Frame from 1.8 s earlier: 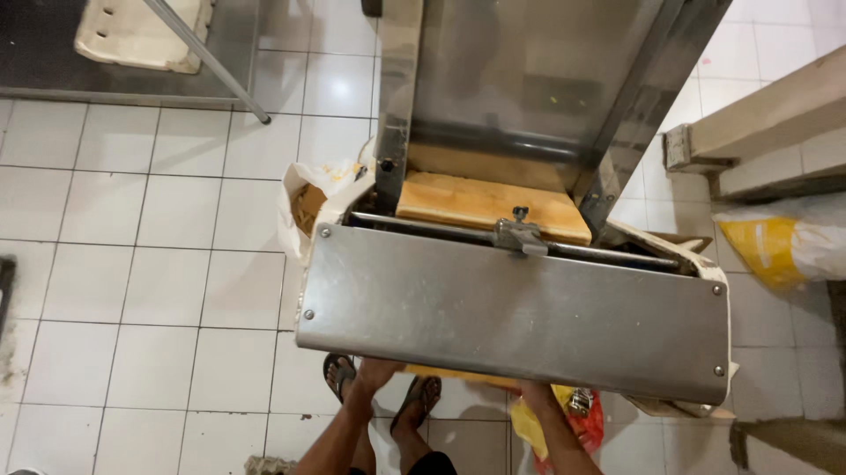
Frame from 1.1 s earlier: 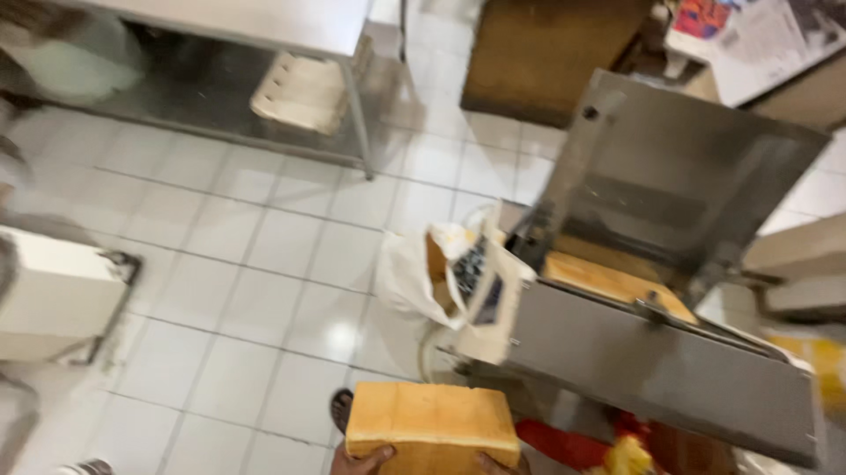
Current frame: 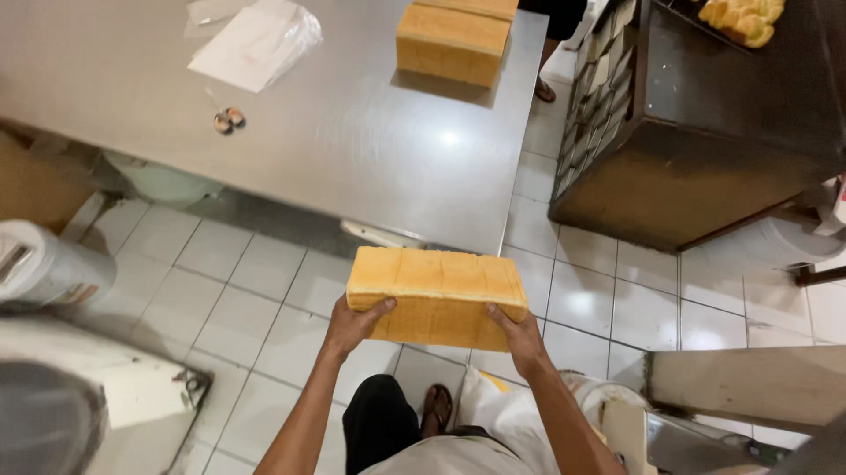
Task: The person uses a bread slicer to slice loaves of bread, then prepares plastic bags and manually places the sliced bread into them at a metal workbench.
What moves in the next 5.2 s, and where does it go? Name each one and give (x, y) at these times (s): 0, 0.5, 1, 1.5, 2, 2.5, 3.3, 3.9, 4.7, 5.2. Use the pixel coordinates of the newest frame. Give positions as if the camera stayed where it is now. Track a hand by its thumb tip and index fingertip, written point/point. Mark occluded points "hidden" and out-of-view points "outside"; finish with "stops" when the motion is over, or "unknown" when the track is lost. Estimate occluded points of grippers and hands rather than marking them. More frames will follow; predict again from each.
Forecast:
golden sliced bread loaf: (436, 296) (424, 138) (435, 73) (439, 77) (430, 87) (430, 87) (430, 87) hidden hidden hidden
bread end slice: hidden hidden hidden hidden (351, 69) (420, 191) outside outside hidden hidden
bread end slice: hidden hidden hidden hidden (516, 103) (464, 216) outside outside hidden hidden
left hand: (405, 312)/(382, 294) (393, 99)/(381, 120) (389, 42)/(386, 69) (386, 40)/(390, 60) (334, 51)/(342, 73) (405, 175)/(417, 201) (477, 434)/(472, 418) outside outside outside
right hand: (481, 307)/(492, 301) (470, 132)/(476, 147) (483, 44)/(488, 77) (492, 62)/(493, 87) (538, 92)/(532, 104) (497, 214)/(488, 214) outside outside outside outside

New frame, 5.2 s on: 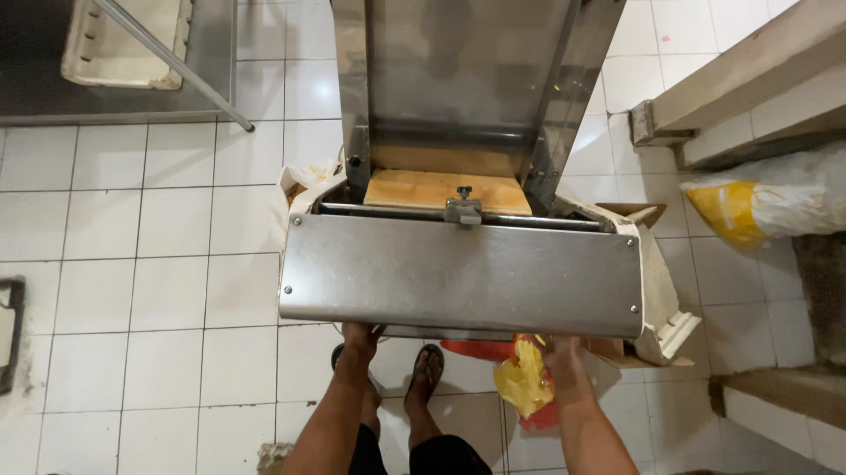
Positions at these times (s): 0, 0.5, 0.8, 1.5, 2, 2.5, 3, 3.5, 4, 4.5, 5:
left hand: (377, 306)/(372, 307) (354, 280)/(375, 263) (355, 278)/(367, 263) (411, 341)/(438, 320) (422, 182)/(418, 173) (404, 196)/(401, 196) (398, 200)/(397, 207) (409, 179)/(411, 183) (427, 195)/(424, 193) (424, 197)/(422, 200) (424, 199)/(419, 204)
right hand: (557, 314)/(555, 310) (550, 305)/(539, 299) (543, 298)/(540, 310) (542, 352)/(518, 356) (483, 186)/(478, 174) (498, 192)/(485, 190) (493, 201)/(483, 200) (487, 184)/(478, 181) (488, 195)/(476, 196) (488, 198)/(476, 204) (490, 201)/(472, 204)

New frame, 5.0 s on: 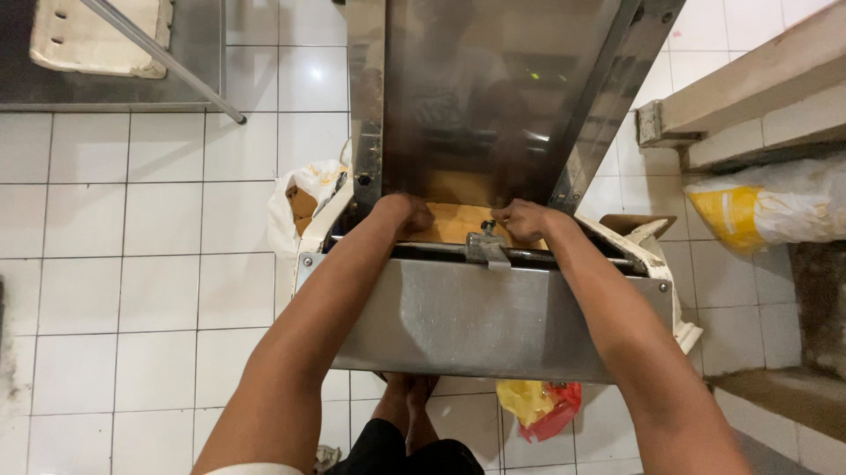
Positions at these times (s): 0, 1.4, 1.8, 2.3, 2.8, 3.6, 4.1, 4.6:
left hand: (435, 228)/(428, 229) (449, 229)/(435, 231) (441, 229)/(432, 231) (451, 233)/(433, 238) (458, 224)/(433, 240) (379, 344)/(376, 335) (362, 315)/(371, 306) (352, 320)/(360, 315)
right hand: (505, 232)/(484, 233) (498, 235)/(490, 235) (501, 242)/(492, 242) (496, 245)/(492, 246) (501, 238)/(494, 239) (548, 393)/(545, 391) (506, 333)/(505, 335) (515, 322)/(505, 329)

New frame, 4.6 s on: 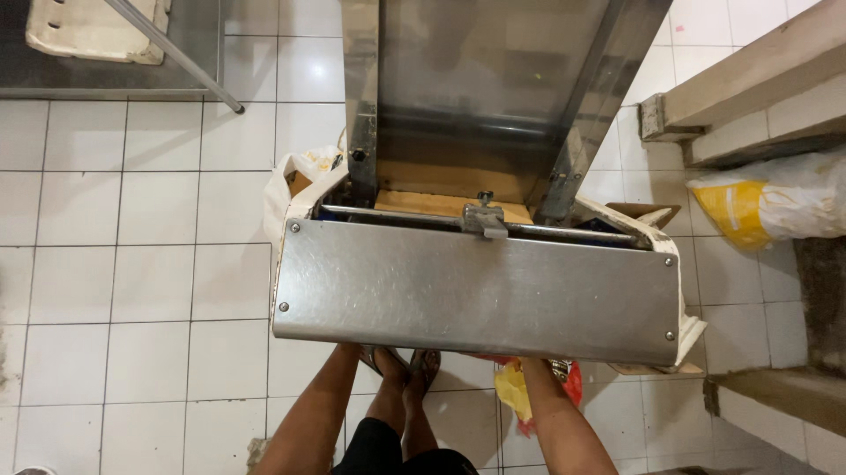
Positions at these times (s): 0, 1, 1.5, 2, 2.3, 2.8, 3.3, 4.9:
left hand: (346, 290)/(354, 285) (337, 295)/(345, 289) (334, 301)/(340, 304) (330, 304)/(336, 306) (327, 308)/(334, 310) (338, 311)/(345, 311) (340, 309)/(347, 307) (331, 307)/(336, 306)
right hand: (514, 299)/(504, 307) (557, 303)/(561, 312) (564, 342)/(554, 337) (565, 326)/(554, 332) (570, 327)/(562, 336) (573, 336)/(565, 340) (576, 330)/(573, 339) (578, 342)/(569, 348)

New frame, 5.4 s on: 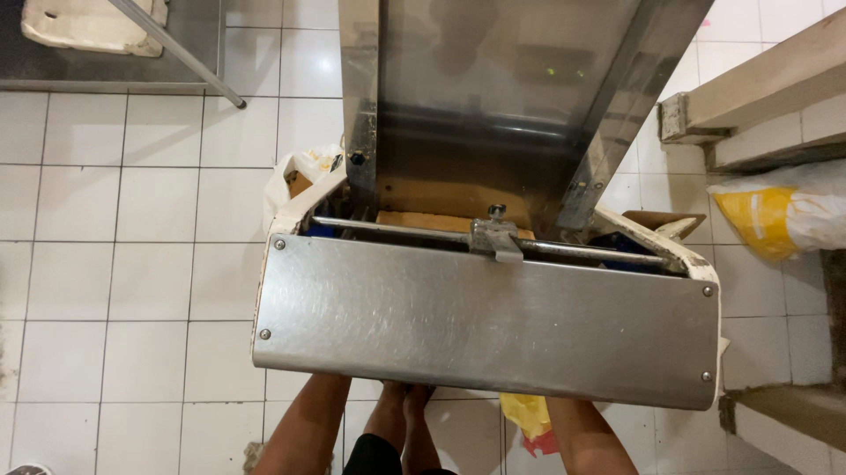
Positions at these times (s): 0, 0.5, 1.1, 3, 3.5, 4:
right hand: (586, 369)/(578, 380) (594, 372)/(588, 380) (590, 360)/(582, 368) (591, 386)/(586, 399) (588, 359)/(580, 359) (585, 359)/(579, 360)

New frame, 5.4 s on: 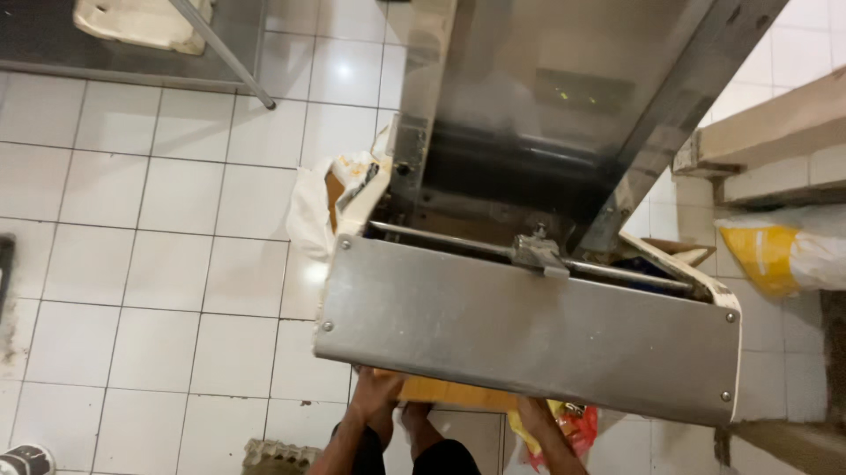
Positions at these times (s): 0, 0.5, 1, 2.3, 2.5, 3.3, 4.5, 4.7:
golden sliced bread loaf: (452, 393) (313, 408) (99, 256) outside outside outside stops
thin bread crust piece: hidden hidden hidden hidden hidden outside (259, 137) (292, 161)
thin bread crust piece: hidden hidden hidden hidden hidden outside (264, 136) (296, 159)
left hand: (411, 375)/(398, 352) (229, 437)/(239, 420) outside outside outside outside (19, 123)/(43, 116) outside
right hand: (507, 381)/(513, 367) (316, 428)/(345, 391) (67, 269)/(100, 244) outside outside outside (252, 144)/(267, 153) (285, 176)/(300, 170)

